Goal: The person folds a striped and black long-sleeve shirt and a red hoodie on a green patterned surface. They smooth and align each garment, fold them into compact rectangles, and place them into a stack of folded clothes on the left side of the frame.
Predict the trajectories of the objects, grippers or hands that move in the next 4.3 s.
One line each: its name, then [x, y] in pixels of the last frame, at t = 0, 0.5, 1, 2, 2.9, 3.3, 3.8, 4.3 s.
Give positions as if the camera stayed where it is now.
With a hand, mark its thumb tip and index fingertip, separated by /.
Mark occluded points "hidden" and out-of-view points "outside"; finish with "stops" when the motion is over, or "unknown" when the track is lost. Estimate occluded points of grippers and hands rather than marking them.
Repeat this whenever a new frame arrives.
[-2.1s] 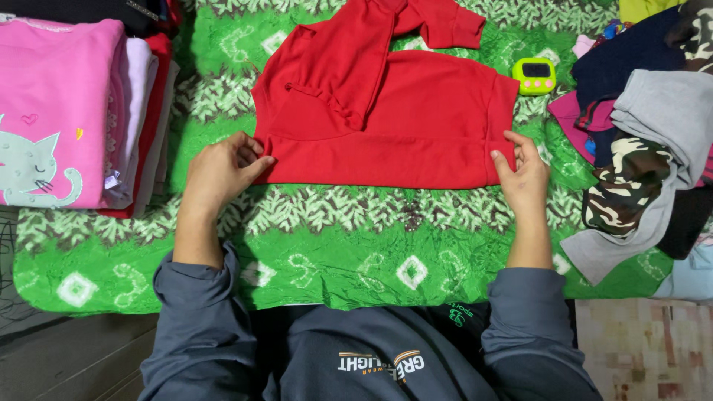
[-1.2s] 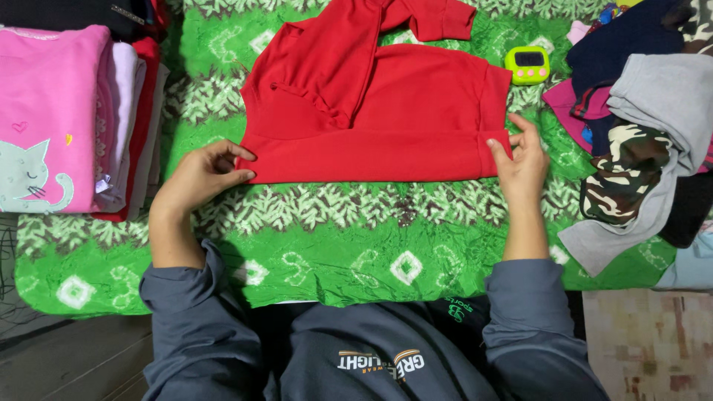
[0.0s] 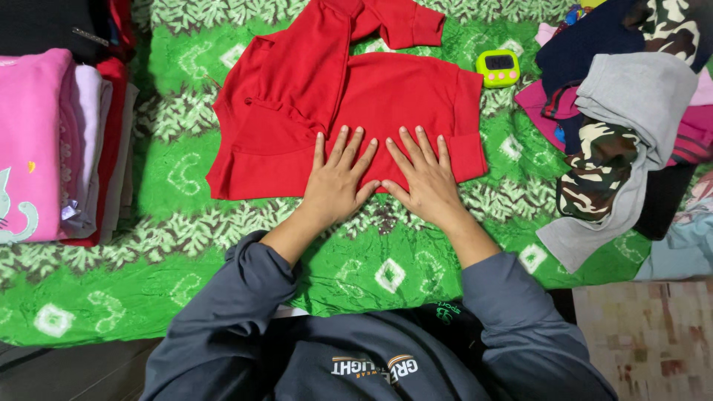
left hand: [380, 183]/[377, 138] [385, 189]/[380, 142] [279, 194]/[262, 142] [283, 160]/[238, 110] [252, 179]/[235, 115] [226, 202]/[212, 131] [203, 157]/[202, 136] [251, 182]/[234, 167]
right hand: [383, 186]/[391, 140] [404, 165]/[426, 121] [398, 169]/[411, 127] [378, 39]/[378, 23] [456, 124]/[448, 103] [445, 151]/[461, 110] [454, 143]/[478, 115] [463, 148]/[482, 111]

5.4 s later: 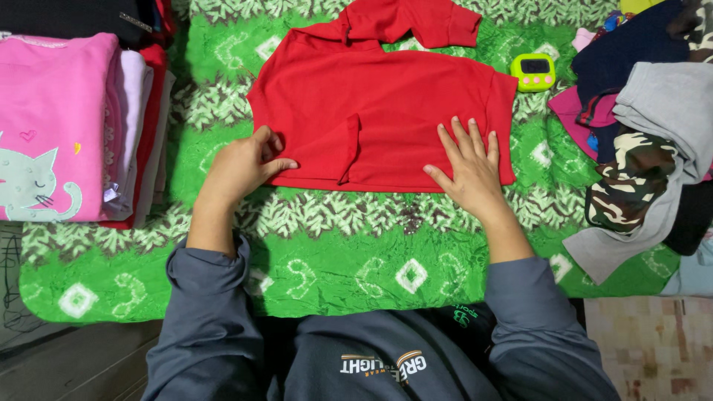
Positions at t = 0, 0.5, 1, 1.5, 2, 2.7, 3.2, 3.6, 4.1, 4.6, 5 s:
left hand: [296, 167]/[274, 146] [235, 136]/[226, 129] [273, 162]/[264, 145] [372, 153]/[380, 122] [388, 177]/[382, 122] [390, 184]/[381, 122] [389, 184]/[382, 121] [305, 170]/[293, 118] [308, 101]/[304, 57] [404, 61]/[394, 40] [369, 52]/[369, 37]
right hand: [424, 169]/[441, 125] [422, 168]/[437, 125] [468, 143]/[485, 115] [484, 144]/[498, 134] [485, 157]/[498, 128] [412, 171]/[424, 127] [406, 182]/[426, 126] [407, 180]/[426, 128] stops

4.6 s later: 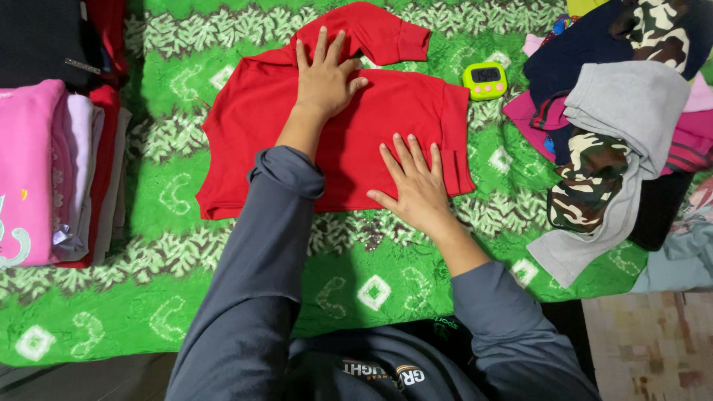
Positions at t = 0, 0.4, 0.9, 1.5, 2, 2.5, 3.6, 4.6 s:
red long-sleeve sweatshirt: [338, 135] [335, 141] [326, 152] [330, 152] [334, 151] [338, 154] [328, 156] [328, 156]
left hand: [362, 78]/[350, 58] [315, 76]/[313, 62] [271, 196]/[290, 176] [214, 163]/[221, 137] [243, 140]/[237, 123] [242, 135]/[225, 104] [223, 137]/[201, 104] [310, 207]/[287, 153]
right hand: [368, 194]/[382, 145] [368, 194]/[381, 146] [371, 187]/[379, 146] [370, 188]/[380, 146] [427, 116]/[428, 83] [458, 137]/[447, 127] [392, 143]/[415, 106] [348, 186]/[358, 139]

